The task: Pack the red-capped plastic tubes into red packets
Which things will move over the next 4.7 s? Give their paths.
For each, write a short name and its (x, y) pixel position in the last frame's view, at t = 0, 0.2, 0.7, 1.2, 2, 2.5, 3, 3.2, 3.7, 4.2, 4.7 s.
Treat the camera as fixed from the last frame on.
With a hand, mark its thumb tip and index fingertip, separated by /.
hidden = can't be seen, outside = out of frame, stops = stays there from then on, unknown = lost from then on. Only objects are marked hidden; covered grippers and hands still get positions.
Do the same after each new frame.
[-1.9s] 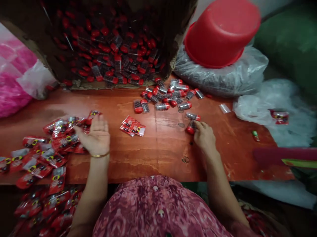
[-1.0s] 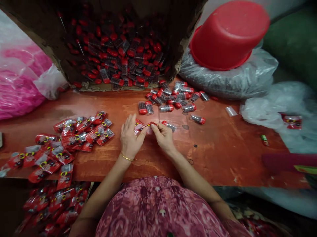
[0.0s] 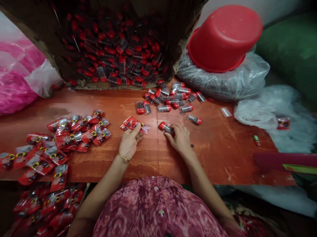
red-capped clear plastic tube: (166, 128) (166, 134) (159, 138) (156, 134) (147, 130) (125, 124) hidden hidden hidden hidden hidden
red-capped clear plastic tube: (194, 120) (194, 120) (194, 120) (194, 120) (194, 120) (194, 120) (165, 126) (158, 128) (162, 129) stops
red printed packet: (142, 127) (143, 129) (145, 131) (146, 124) (142, 126) (121, 122) hidden hidden hidden hidden hidden
red printed packet: hidden hidden hidden hidden hidden hidden (133, 125) (133, 125) (133, 124) (140, 120) (141, 131)
left hand: (141, 123)/(141, 127) (144, 124)/(143, 129) (148, 128)/(145, 130) (153, 130)/(150, 128) (150, 127)/(149, 129) (123, 121)/(127, 124) (135, 122)/(131, 119) (134, 125)/(133, 123) (134, 124)/(134, 123) (141, 126)/(141, 127) (141, 128)/(140, 131)
right hand: (165, 132)/(169, 126) (166, 140)/(169, 131) (161, 144)/(162, 134) (156, 141)/(159, 131) (150, 137)/(150, 128) (160, 125)/(164, 119) (163, 130)/(167, 122) (156, 131)/(158, 125) (148, 128)/(144, 127) (146, 123)/(144, 128) (151, 129)/(146, 130)

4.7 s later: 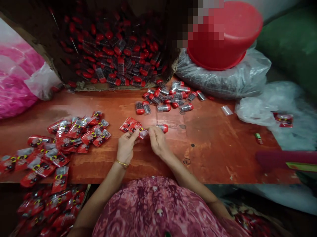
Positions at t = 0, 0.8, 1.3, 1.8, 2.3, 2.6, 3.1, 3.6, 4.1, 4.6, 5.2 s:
red-capped clear plastic tube: (161, 128) (162, 131) (162, 137) (153, 138) (149, 133) (149, 133) (148, 134) (148, 133) (146, 130) stops
red printed packet: (140, 131) (141, 127) (141, 128) (144, 132) (144, 128) (143, 129) (142, 126) (142, 125) (141, 124) stops
left hand: (140, 129)/(139, 132) (142, 125)/(141, 129) (141, 125)/(141, 129) (148, 130)/(147, 131) (148, 129)/(149, 132) (148, 128)/(150, 132) (151, 130)/(150, 132) (148, 128)/(150, 132) (150, 127)/(149, 130) (151, 126)/(150, 130) (148, 123)/(149, 126)
right hand: (150, 129)/(145, 131) (154, 132)/(165, 127) (166, 137)/(160, 133) (157, 138)/(153, 136) (157, 134)/(155, 135) (157, 133)/(155, 133) (155, 133)/(154, 133) (154, 132)/(153, 132) (151, 130)/(151, 129) (153, 131)/(150, 132) (153, 130)/(150, 127)

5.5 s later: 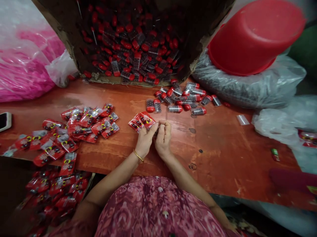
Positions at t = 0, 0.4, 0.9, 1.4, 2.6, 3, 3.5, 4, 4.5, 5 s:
red-capped clear plastic tube: (154, 128) (163, 129) (167, 131) (167, 131) (166, 137) (167, 137) (165, 136) (165, 138) (164, 145) (170, 136)
red printed packet: (148, 120) (165, 126) (168, 129) (168, 130) (165, 128) (166, 130) (163, 124) (152, 114) (172, 126) (162, 116)
left hand: (157, 123)/(158, 126) (162, 132)/(164, 127) (162, 136)/(163, 130) (163, 136)/(163, 130) (164, 126)/(158, 139) (164, 127)/(159, 137) (161, 120)/(156, 130) (150, 110)/(152, 118) (173, 123)/(169, 132) (165, 115)/(163, 118)
right hand: (162, 126)/(159, 123) (163, 132)/(160, 129) (166, 135)/(162, 134) (161, 135)/(164, 136) (163, 140)/(162, 140) (166, 142)/(164, 137) (163, 142)/(161, 135) (165, 142)/(162, 138) (162, 149)/(159, 145) (169, 140)/(166, 138)

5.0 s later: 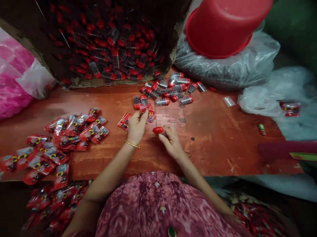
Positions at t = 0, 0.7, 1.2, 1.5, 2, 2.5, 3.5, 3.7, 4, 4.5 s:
red-capped clear plastic tube: (159, 131) (174, 124) (174, 129) (172, 136) (171, 140) (174, 143) (171, 143) (171, 143) (169, 144) (168, 145)
red printed packet: (148, 113) (156, 134) (157, 138) (157, 138) (160, 137) (164, 130) (162, 131) (161, 130) (159, 133) (156, 132)
left hand: (150, 111)/(150, 115) (159, 135)/(157, 135) (163, 132)/(160, 140) (161, 136)/(156, 142) (163, 143)/(159, 142) (159, 125)/(159, 128) (158, 125)/(157, 130) (161, 128)/(159, 131) (161, 130)/(159, 133) (163, 137)/(157, 136)
right hand: (159, 135)/(156, 133) (172, 126)/(174, 124) (169, 131)/(174, 126) (166, 137)/(169, 134) (163, 145)/(160, 139) (169, 136)/(165, 133) (166, 137)/(164, 132) (165, 136)/(163, 132) (166, 137)/(165, 134) (163, 136)/(163, 133)

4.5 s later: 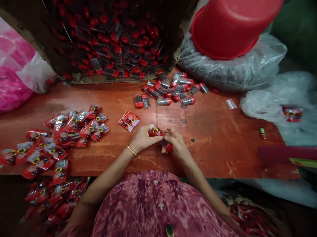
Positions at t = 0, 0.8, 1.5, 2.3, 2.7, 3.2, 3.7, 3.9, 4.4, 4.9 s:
red-capped clear plastic tube: (167, 145) (155, 132) (147, 127) (146, 127) (143, 129) (143, 127) (134, 130) (104, 138) hidden hidden
red printed packet: (156, 132) (147, 124) (141, 123) (143, 123) (141, 125) (141, 124) (133, 127) (103, 137) hidden hidden
heap of filled red packets: (62, 137) (62, 137) (62, 137) (62, 137) (62, 137) (62, 137) (62, 137) (62, 137) (63, 147) (56, 164)
left hand: (163, 137)/(157, 136) (152, 121)/(155, 125) (144, 119)/(150, 121) (147, 124)/(153, 131) (145, 123)/(150, 133) (144, 124)/(149, 138) (138, 129)/(143, 142) (109, 139)/(106, 148) (40, 140)/(24, 129) (41, 164)/(48, 154)
right hand: (162, 136)/(163, 133) (164, 122)/(156, 123) (153, 127)/(151, 117) (151, 132)/(148, 129) (151, 132)/(149, 133) (148, 134)/(147, 128) (141, 136)/(140, 129) (124, 134)/(122, 120) (79, 139)/(83, 116) (55, 174)/(55, 146)

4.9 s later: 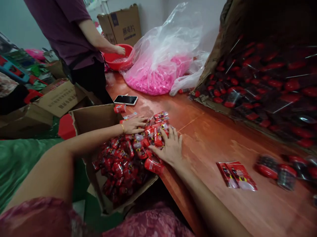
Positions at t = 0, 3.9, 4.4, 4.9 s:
open cardboard box of red packets: (113, 158) hidden (88, 170) (91, 172)

